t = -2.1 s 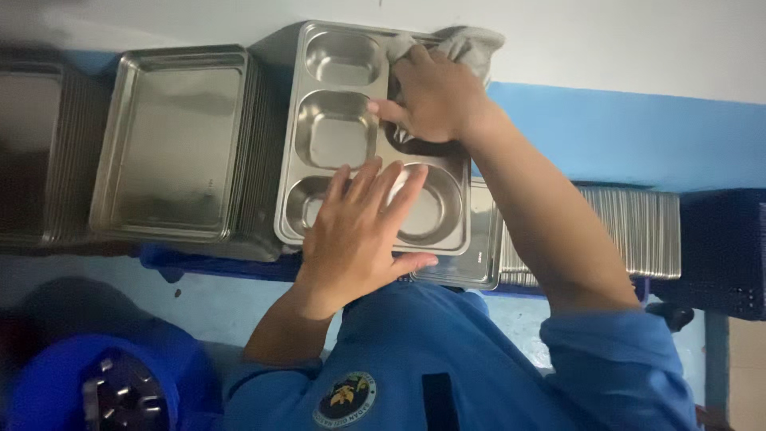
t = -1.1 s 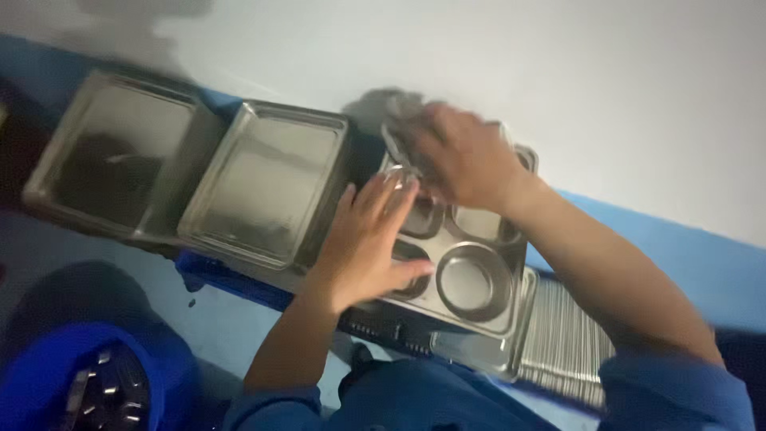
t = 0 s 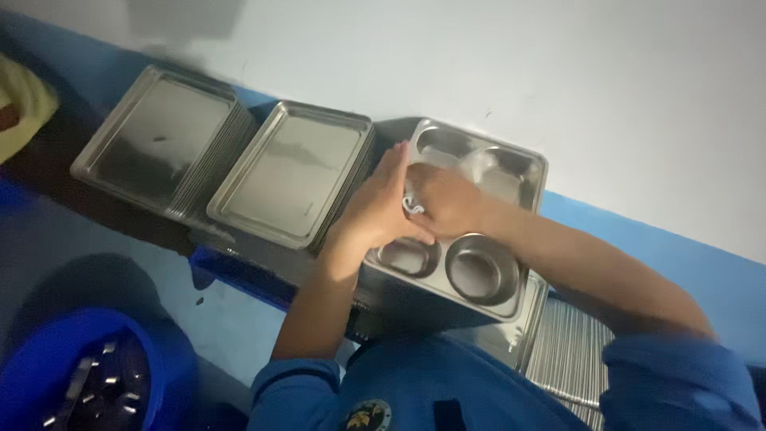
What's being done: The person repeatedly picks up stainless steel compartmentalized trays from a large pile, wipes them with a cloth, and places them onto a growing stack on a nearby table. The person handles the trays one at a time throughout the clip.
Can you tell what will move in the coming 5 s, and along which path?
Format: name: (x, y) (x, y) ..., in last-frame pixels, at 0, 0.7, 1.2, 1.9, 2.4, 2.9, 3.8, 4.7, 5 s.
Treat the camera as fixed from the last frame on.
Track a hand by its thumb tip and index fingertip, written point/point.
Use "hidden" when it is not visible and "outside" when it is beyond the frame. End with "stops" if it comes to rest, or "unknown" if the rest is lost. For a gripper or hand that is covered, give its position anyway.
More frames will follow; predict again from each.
grey wiping cloth: (419, 199) (442, 144) (449, 164) (406, 265) outside outside outside outside outside
left hand: (430, 246)/(405, 141) (433, 242)/(410, 149) (433, 237)/(412, 141) (351, 291)/(349, 243) outside outside outside outside outside
right hand: (406, 210)/(403, 173) (417, 162)/(434, 148) (428, 185)/(435, 152) (391, 305)/(382, 268) (224, 396)/(202, 384) outside outside outside outside

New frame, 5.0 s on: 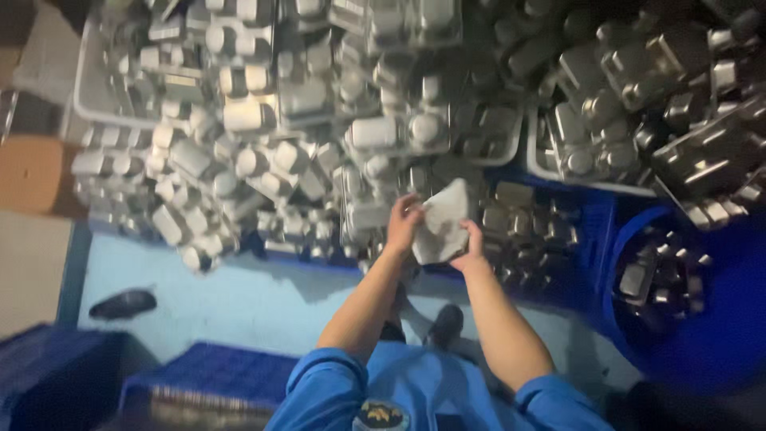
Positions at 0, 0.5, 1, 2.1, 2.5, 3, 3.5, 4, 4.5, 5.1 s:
grey wiping cloth: (440, 223) (446, 185) (427, 209) (514, 235) (550, 279) (513, 289) (520, 293) (587, 253) (423, 255) (353, 311)
steel compartment tray: (413, 17) outside outside (482, 188) (526, 258) (534, 271) (524, 267) (535, 299) (457, 273) (370, 256)
left hand: (422, 207)/(418, 191) (370, 51)/(381, 51) (364, 12)/(370, 5) (405, 205)/(420, 199) (442, 243)/(450, 248) (452, 239)/(449, 244) (452, 237)/(451, 235) (495, 274)/(506, 270) (421, 224)/(457, 219) (349, 239)/(396, 223)
right hand: (461, 219)/(442, 214) (473, 186)/(460, 179) (451, 208)/(434, 203) (530, 217)/(509, 207) (567, 264)/(556, 264) (540, 267)/(537, 262) (532, 272)/(541, 262) (581, 274)/(575, 258) (423, 340)/(411, 299) (338, 316)/(354, 303)

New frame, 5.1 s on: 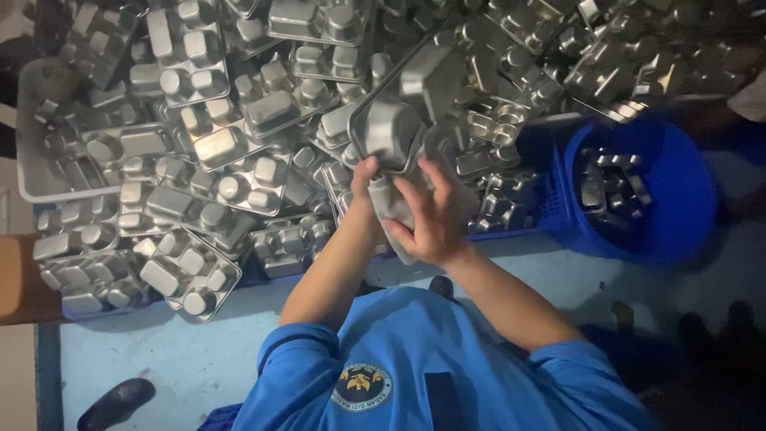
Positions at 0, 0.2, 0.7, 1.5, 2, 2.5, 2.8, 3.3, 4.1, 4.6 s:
grey wiping cloth: (401, 206) (427, 210) (522, 138) (503, 161) (652, 108) (539, 44) (469, 109) (492, 136) (531, 162) (524, 178)
steel compartment tray: (409, 126) (438, 115) (453, 133) (455, 131) (512, 162) (447, 133) (395, 125) (395, 112) (472, 117) (473, 110)
left hand: (372, 163)/(403, 147) (403, 180)/(422, 144) (391, 185)/(420, 154) (391, 195)/(411, 141) (429, 219)/(461, 165) (388, 195)/(412, 123) (339, 179)/(359, 122) (334, 166)/(358, 112) (480, 202)/(506, 147) (423, 173)/(420, 146)
right hand: (387, 224)/(403, 189) (413, 231)/(436, 191) (526, 161)/(524, 150) (497, 178)/(510, 154) (675, 129)/(649, 87) (530, 75)/(531, 55) (472, 130)/(477, 93) (515, 129)/(498, 117) (517, 152)/(498, 144) (513, 160)/(523, 141)

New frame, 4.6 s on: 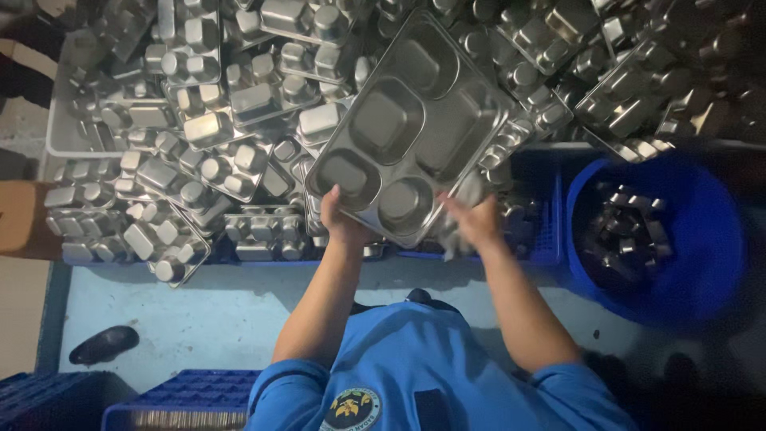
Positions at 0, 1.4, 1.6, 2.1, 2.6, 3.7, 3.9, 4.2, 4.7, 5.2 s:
grey wiping cloth: (464, 210) (346, 198) (340, 225) (326, 388) outside outside (360, 341) (339, 213) (410, 226) (402, 259)
steel compartment tray: (409, 132) (353, 171) (360, 202) (452, 420) outside hidden hidden hidden hidden hidden
left hand: (336, 190)/(350, 162) (292, 199)/(323, 155) (308, 209)/(343, 175) (377, 274)/(417, 282) outside outside (354, 335)/(372, 331) (344, 238)/(348, 225) (411, 278)/(418, 255) (394, 247)/(402, 239)
right hand: (452, 189)/(472, 171) (295, 229)/(311, 195) (312, 245)/(325, 224) (335, 423)/(370, 420) outside outside (380, 353)/(397, 341) (384, 252)/(379, 252) (429, 237)/(423, 229) (428, 232)/(432, 222)

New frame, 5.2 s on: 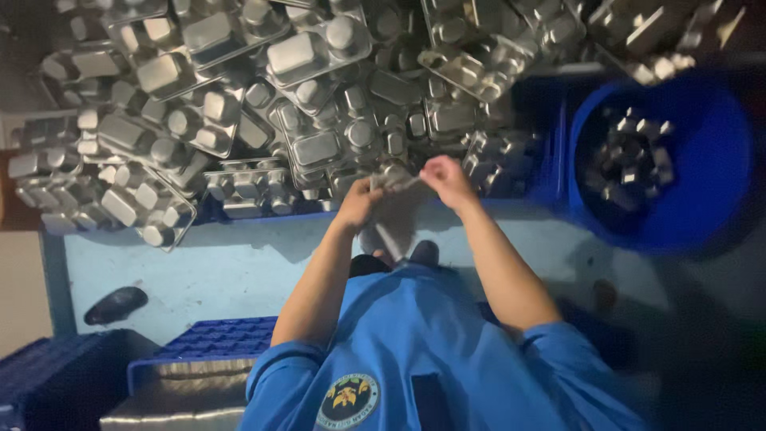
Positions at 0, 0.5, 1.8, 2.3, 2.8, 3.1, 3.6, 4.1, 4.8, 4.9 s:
grey wiping cloth: (395, 206) (461, 157) (456, 37) (496, 40) (550, 55) (479, 21) (224, 29) (231, 30) (223, 50) (222, 46)
steel compartment tray: (464, 17) (464, 17) outside outside (482, 116) (396, 52) (228, 4) outside outside outside
left hand: (385, 194)/(393, 186) (445, 149)/(447, 139) (399, 166)/(405, 168) (406, 122)/(412, 120) (400, 79)/(412, 85) (346, 56)/(354, 73) (220, 53)/(222, 26) (193, 47)/(203, 25) (219, 167)/outside (205, 156)/outside
right hand: (421, 176)/(425, 165) (485, 153)/(464, 147) (488, 15)/(468, 12) (513, 11)/(494, 11) (537, 54)/(525, 50) (462, 46)/(472, 14) (250, 122)/(192, 55) (244, 129)/(201, 48) (190, 132)/outside (213, 126)/(209, 6)

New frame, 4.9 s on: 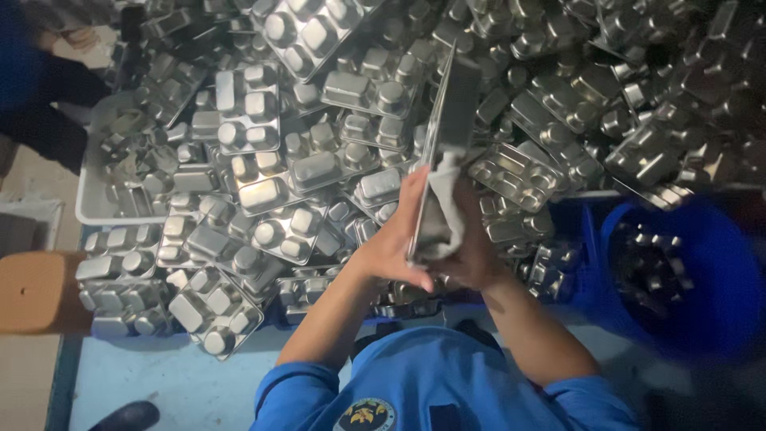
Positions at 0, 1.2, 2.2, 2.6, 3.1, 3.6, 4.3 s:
grey wiping cloth: (443, 210) (354, 244) (484, 222) (583, 246) (693, 234) (640, 237) (597, 252)
steel compartment tray: (443, 150) (359, 175) (448, 180) (551, 216) (646, 285) (611, 296) (526, 280)
left hand: (431, 293)/(425, 168) (316, 207)/(341, 190) (381, 214)/(402, 183) (511, 279)/(525, 227) (613, 373)/(649, 297) (616, 386)/(624, 301) (479, 325)/(489, 278)
right hand: (419, 265)/(441, 185) (362, 262)/(356, 229) (488, 254)/(484, 239) (604, 237)/(588, 229) (705, 256)/(672, 227) (651, 262)/(634, 226) (603, 239)/(589, 226)

